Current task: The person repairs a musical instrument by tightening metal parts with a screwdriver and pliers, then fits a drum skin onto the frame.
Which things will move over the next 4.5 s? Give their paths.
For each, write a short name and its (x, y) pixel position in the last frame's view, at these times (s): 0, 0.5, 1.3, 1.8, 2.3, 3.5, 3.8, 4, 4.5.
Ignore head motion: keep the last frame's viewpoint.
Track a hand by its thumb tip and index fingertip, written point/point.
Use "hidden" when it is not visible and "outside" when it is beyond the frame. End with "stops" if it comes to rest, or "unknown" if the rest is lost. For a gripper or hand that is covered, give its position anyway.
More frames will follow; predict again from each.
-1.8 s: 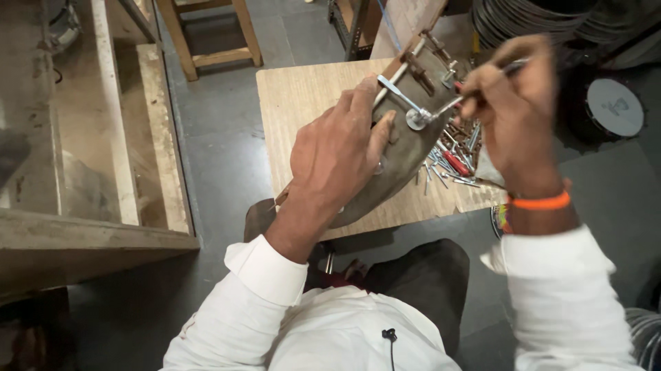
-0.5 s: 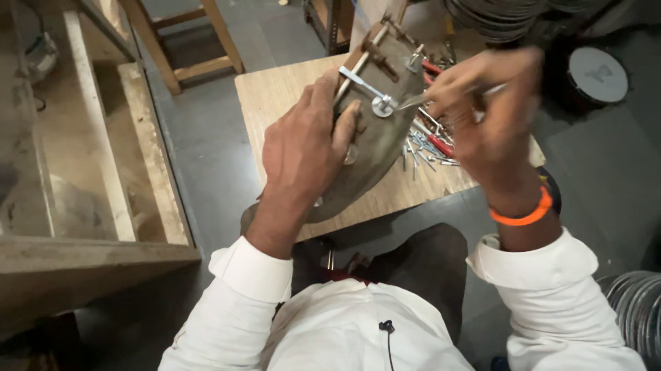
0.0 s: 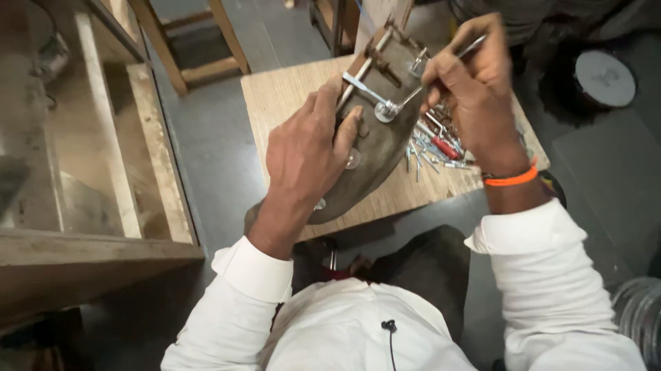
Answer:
metal bowl drum with white skin: (364, 129) (343, 123) (368, 127) (396, 90) (389, 116) (350, 100) (344, 101) (339, 99) (339, 97)
silver wrench: (442, 70) (517, 44) (380, 212) (432, 118) (468, 131) (412, 117) (453, 126) (449, 124) (394, 132)
left hand: (358, 113)/(337, 74) (307, 151)/(290, 111) (376, 44)/(372, 33) (341, 173)/(332, 129) (407, 98)/(397, 73) (333, 104)/(321, 70) (333, 112)/(322, 87) stops
right hand: (443, 53)/(460, 46) (524, 24)/outside (345, 233)/(373, 192) (392, 128)/(425, 89) (446, 125)/(448, 116) (394, 113)/(398, 95) (443, 121)/(442, 125) (451, 119)/(462, 94) (388, 123)/(408, 117)

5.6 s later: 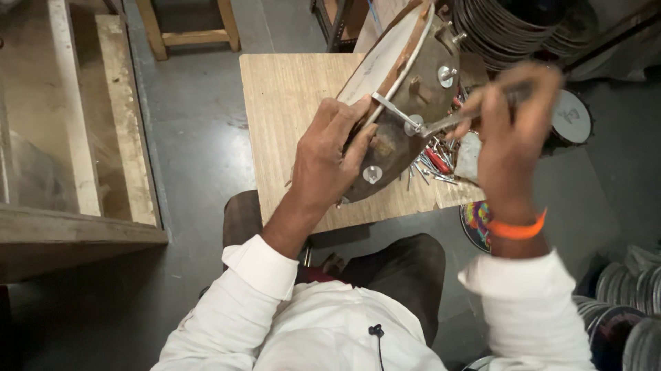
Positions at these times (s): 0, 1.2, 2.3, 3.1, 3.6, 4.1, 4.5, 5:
metal bowl drum with white skin: (390, 108) (409, 111) (410, 115) (416, 112) (424, 116) (426, 122) (424, 121) (409, 111)
silver wrench: (475, 111) (475, 158) (478, 125) (484, 149) (479, 165) (475, 130) (463, 185) (528, 124)
left hand: (370, 130)/(368, 97) (380, 127)/(376, 98) (373, 135)/(373, 106) (379, 130)/(380, 97) (388, 132)/(392, 99) (390, 138)/(394, 108) (388, 141)/(391, 112) (352, 135)/(352, 109)
right hand: (477, 97)/(493, 81) (459, 147)/(467, 154) (481, 115)/(489, 116) (472, 139)/(486, 132) (476, 153)/(479, 162) (497, 102)/(496, 94) (446, 187)/(444, 196) (553, 99)/(572, 72)

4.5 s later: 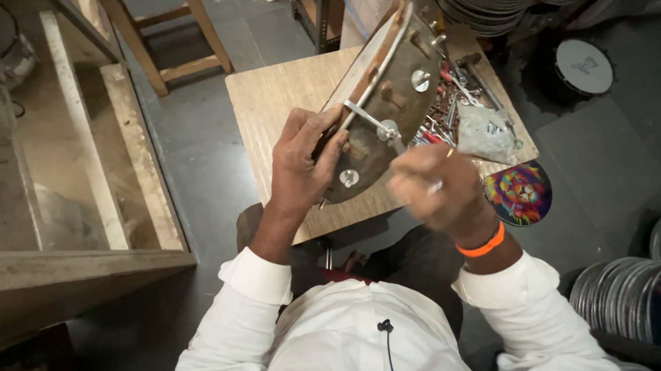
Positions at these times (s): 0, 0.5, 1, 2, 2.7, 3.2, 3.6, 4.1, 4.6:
metal bowl drum with white skin: (374, 108) (361, 101) (366, 152) (324, 142) (326, 149) (328, 147) (325, 135) (320, 126) (323, 129)
silver wrench: (415, 165) (483, 89) (451, 149) (421, 187) (422, 199) (424, 181) (413, 183) (421, 198) hidden
left hand: (344, 135)/(338, 106) (312, 135)/(304, 111) (301, 188)/(298, 161) (256, 170)/(240, 148) (259, 173)/(236, 146) (254, 164)/(240, 145) (242, 122)/(223, 107) (367, 215)/(377, 191) (339, 203)/(347, 193)
right hand: (401, 170)/(397, 179) (499, 59)/(516, 27) (464, 132)/(449, 135) (433, 167)/(410, 170) (427, 176)/(416, 181) (414, 182)/(418, 182) (397, 180)/(404, 177) (411, 201)/(415, 185) (395, 165)/(391, 154)

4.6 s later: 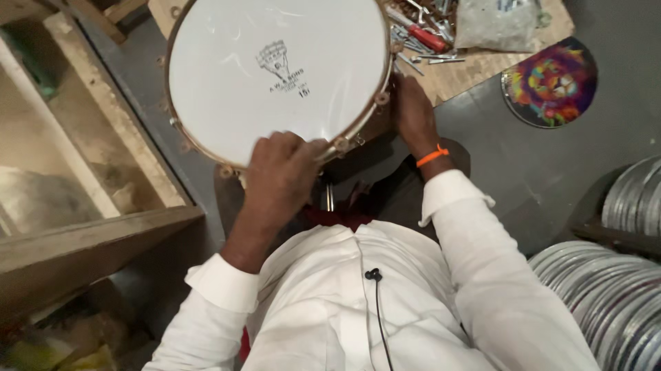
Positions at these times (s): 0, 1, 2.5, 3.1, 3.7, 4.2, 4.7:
metal bowl drum with white skin: (277, 67) (272, 74) (286, 77) stops
left hand: (317, 155)/(322, 143) (286, 172)/(281, 167) (325, 155)/(324, 132) (341, 154)/(345, 138) (353, 145)/(353, 139) (349, 150)/(350, 138) (351, 145)/(348, 133)
right hand: (397, 93)/(391, 79) (361, 111)/(361, 84) (358, 150)/(360, 142) (359, 148)/(356, 139) (362, 148)/(361, 140) (358, 149)/(355, 139) (357, 145)/(359, 142)

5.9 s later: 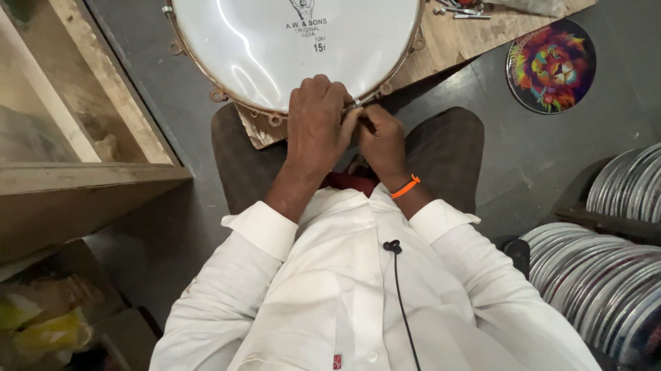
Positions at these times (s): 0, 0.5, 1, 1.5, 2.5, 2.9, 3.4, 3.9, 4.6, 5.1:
metal bowl drum with white skin: (296, 26) (302, 29) (303, 29) (303, 29) (299, 32) (297, 25) outside outside (296, 8) (297, 9)
left hand: (356, 110)/(346, 105) (363, 111)/(352, 105) (360, 112)/(362, 102) (358, 114)/(351, 102) (360, 114)/(348, 109) (354, 115)/(349, 107) (366, 115)/(358, 108) (359, 107)/(352, 100) (355, 104)/(349, 92) (355, 102)/(348, 88)
right hand: (355, 115)/(358, 115) (364, 114)/(368, 109) (359, 115)/(362, 110) (358, 117)/(355, 110) (355, 116)/(356, 122) (402, 139)/(399, 124) (501, 184)/(495, 163) (517, 268)/(504, 245) (363, 125)/(360, 109) (355, 113)/(352, 107)

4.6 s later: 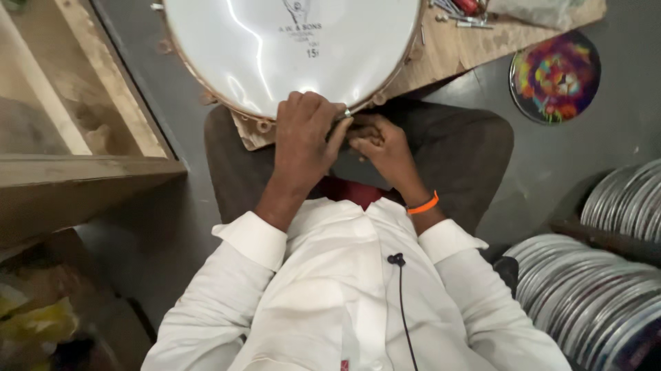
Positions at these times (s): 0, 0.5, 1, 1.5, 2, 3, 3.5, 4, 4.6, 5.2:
right hand: (355, 142)/(352, 126) (347, 129)/(344, 123) (352, 131)/(350, 130) (351, 128)/(347, 127) (355, 129)/(352, 126) (356, 130)/(356, 122) (350, 132)/(352, 121) stops

